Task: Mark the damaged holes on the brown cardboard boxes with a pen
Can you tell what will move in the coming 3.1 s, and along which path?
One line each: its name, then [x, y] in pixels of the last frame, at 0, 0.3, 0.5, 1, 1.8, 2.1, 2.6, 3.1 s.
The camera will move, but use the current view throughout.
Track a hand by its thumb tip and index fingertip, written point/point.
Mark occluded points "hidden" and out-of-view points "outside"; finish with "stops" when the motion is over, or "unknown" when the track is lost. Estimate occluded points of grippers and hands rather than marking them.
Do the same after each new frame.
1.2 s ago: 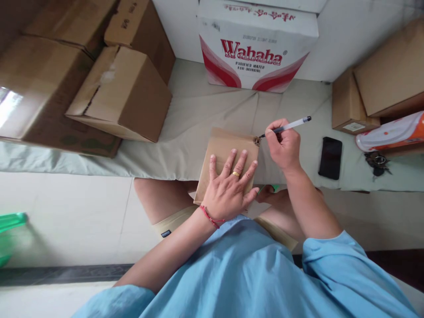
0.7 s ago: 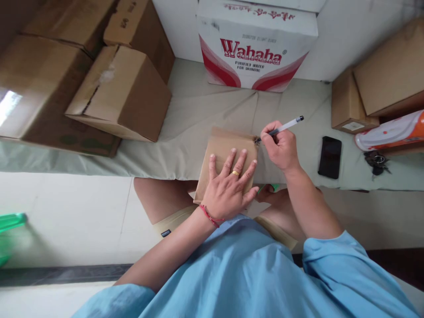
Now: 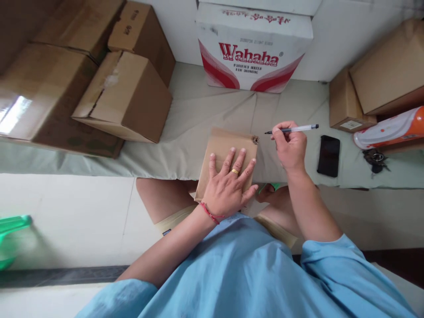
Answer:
brown cardboard box with small corner hole: [227, 163] [229, 167] [229, 173] [226, 169] [232, 167] [235, 166] stops
black and white pen: [291, 130] [298, 151] [296, 159] [297, 152] stops
black smartphone: [329, 155] [329, 155] [329, 155] [329, 155] [328, 155] [327, 155] [322, 173] [269, 151]
left hand: [257, 186]/[255, 161] [239, 180]/[240, 167] [195, 175]/[192, 166] [210, 198]/[207, 178] unknown
right hand: [275, 128]/[275, 133] [290, 144]/[286, 141] [297, 157]/[292, 148] [253, 196]/[248, 172] [315, 164]/[339, 160] [315, 159]/[332, 162] [309, 179]/[326, 175] [258, 174]/[281, 150]

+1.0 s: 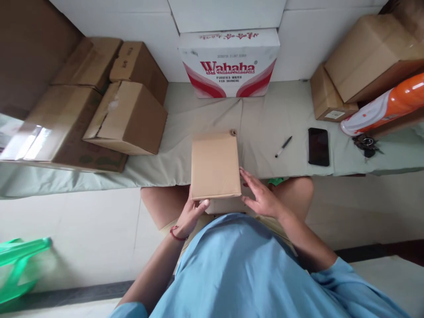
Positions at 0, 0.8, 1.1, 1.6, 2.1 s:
brown cardboard box with small corner hole: [216, 168] [221, 166] [223, 165] stops
black smartphone: [319, 147] [318, 146] [318, 146] [315, 164] [253, 147]
right hand: [247, 192]/[239, 170] [306, 157]/[330, 149] [306, 151]/[323, 152] [303, 171]/[320, 166] [246, 170]/[264, 145]

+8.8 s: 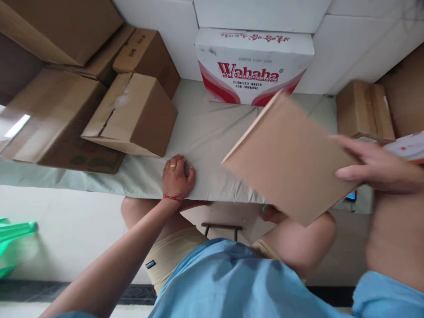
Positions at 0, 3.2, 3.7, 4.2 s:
brown cardboard box with torn corner hole: [291, 159] [277, 208] [253, 186] [231, 167]
left hand: [190, 167]/[189, 161] [246, 222]/[236, 228] unknown
right hand: [330, 172]/[320, 148] [272, 171]/[276, 179] unknown

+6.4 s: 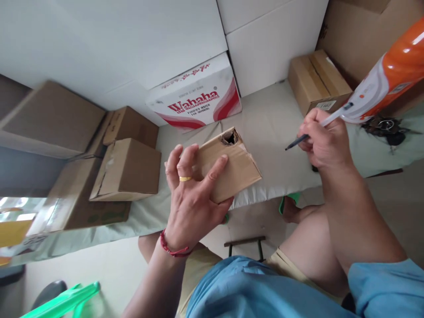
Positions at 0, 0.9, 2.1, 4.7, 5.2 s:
brown cardboard box with torn corner hole: [225, 166] [236, 177] [239, 177] hidden hidden
black and white pen: [319, 126] [286, 179] [299, 182] [276, 133] [260, 150]
left hand: [225, 191]/[226, 160] [237, 200]/[231, 165] [237, 201]/[233, 169] unknown
right hand: [296, 123]/[309, 132] [256, 168]/[257, 172] [269, 167]/[268, 175] [265, 126]/[261, 126] [257, 151]/[249, 149]

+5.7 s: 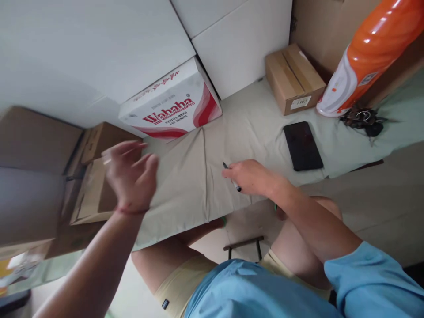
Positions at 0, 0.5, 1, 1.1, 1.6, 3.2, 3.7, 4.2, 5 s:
flat taped cardboard box with white label: [295, 79] [292, 74] [274, 84] [273, 84] [241, 107] [214, 224] [200, 196] [194, 178] [189, 182]
black and white pen: [232, 177] [226, 194] [225, 199] [224, 199] [242, 197] [232, 160] hidden hidden [231, 151]
left hand: [178, 138]/[166, 134] [302, 112]/[306, 80] [259, 102]/[264, 94] [268, 98]/[259, 85] [229, 139]/[223, 110] [175, 239]/[207, 230] [162, 265]/[174, 232] [138, 232]/[152, 222] [156, 219]/[170, 234]
right hand: [241, 182]/[230, 180] [229, 196]/[223, 195] [227, 196]/[221, 200] [228, 198]/[221, 201] [240, 201]/[239, 207] [224, 180]/[226, 162] [241, 130]/[246, 139] unknown

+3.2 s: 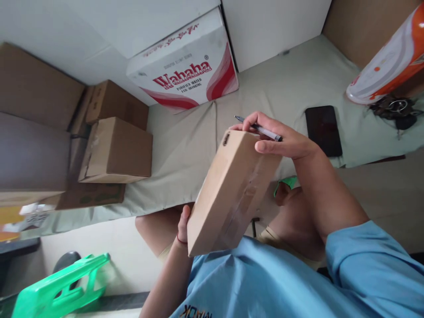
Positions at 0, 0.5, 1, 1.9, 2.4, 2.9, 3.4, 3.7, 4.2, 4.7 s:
flat taped cardboard box with white label: [232, 193] [219, 164] [208, 148] [206, 149] [196, 154] [183, 170] [199, 171] [209, 169] [199, 174] [208, 175]
black and white pen: [260, 129] hidden hidden [259, 119] [255, 118] [250, 124] [253, 118] [260, 112] [250, 125] [247, 128]
left hand: [185, 205]/[214, 202] [177, 223]/[187, 197] [152, 193]/[164, 186] [167, 185]/[178, 201] [162, 192]/[178, 197] [131, 202]/[159, 186] [196, 202]/[182, 192] [179, 216]/[179, 184] [185, 197]/[166, 184] [191, 186]/[180, 172]
right hand: [253, 146]/[249, 133] [267, 101]/[268, 114] unknown

